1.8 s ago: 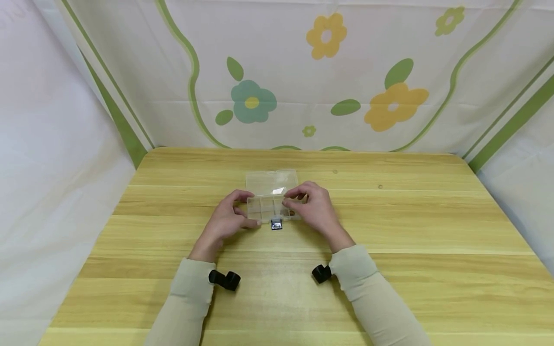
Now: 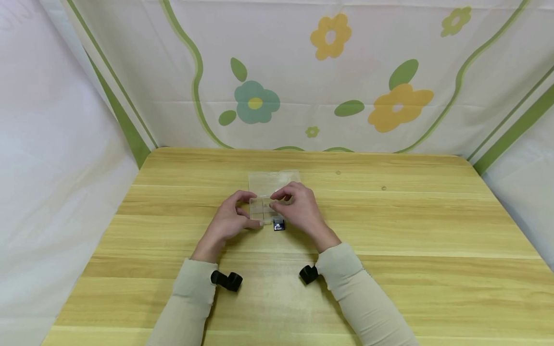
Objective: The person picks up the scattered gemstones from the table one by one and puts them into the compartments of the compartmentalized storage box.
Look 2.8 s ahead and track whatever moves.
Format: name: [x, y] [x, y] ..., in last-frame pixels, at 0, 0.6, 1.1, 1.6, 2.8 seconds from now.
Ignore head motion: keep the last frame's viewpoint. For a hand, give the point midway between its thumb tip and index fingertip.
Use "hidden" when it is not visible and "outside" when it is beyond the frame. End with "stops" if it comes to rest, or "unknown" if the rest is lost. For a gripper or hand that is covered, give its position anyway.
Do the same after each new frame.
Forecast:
right hand: [271, 203] [280, 199] [294, 193] [313, 187] unknown

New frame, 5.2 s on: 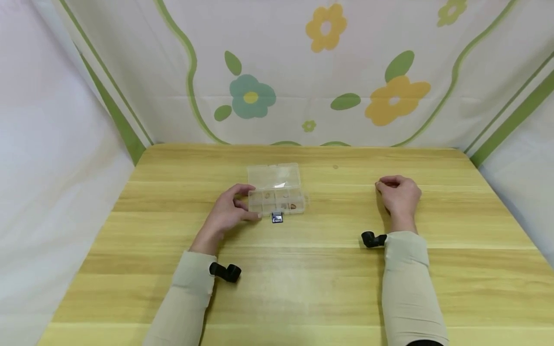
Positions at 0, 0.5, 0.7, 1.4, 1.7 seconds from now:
small ring-shaped gemstone: [377, 185] [374, 185] [369, 183] [342, 176] hidden
right hand: [381, 181] [379, 181] [374, 180] [347, 175] unknown

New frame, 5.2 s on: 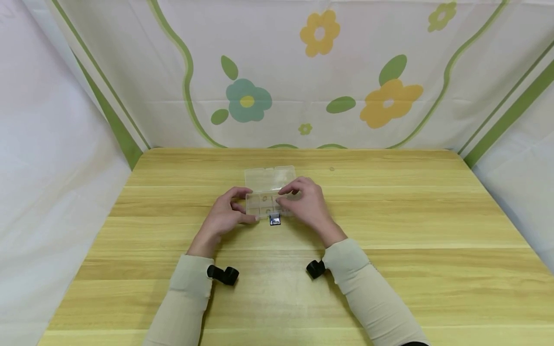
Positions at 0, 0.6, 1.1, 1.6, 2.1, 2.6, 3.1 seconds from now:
right hand: [278, 198] [291, 189] [302, 184] [316, 178] [331, 172] [335, 167] unknown

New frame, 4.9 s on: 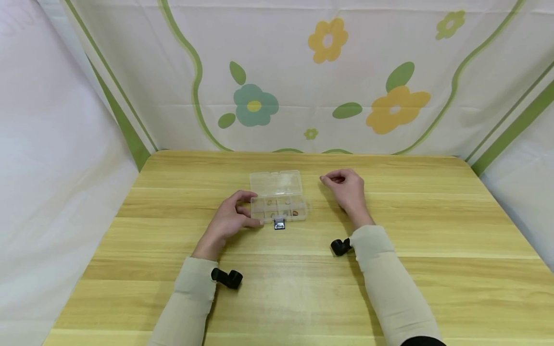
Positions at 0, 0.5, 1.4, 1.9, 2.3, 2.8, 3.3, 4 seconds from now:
small ring-shaped gemstone: [320, 178] [309, 182] [287, 189] [276, 194] [267, 199] [261, 206] [260, 211] hidden
right hand: [324, 178] [312, 181] [291, 189] [277, 195] [269, 199] [263, 206] [261, 210] unknown

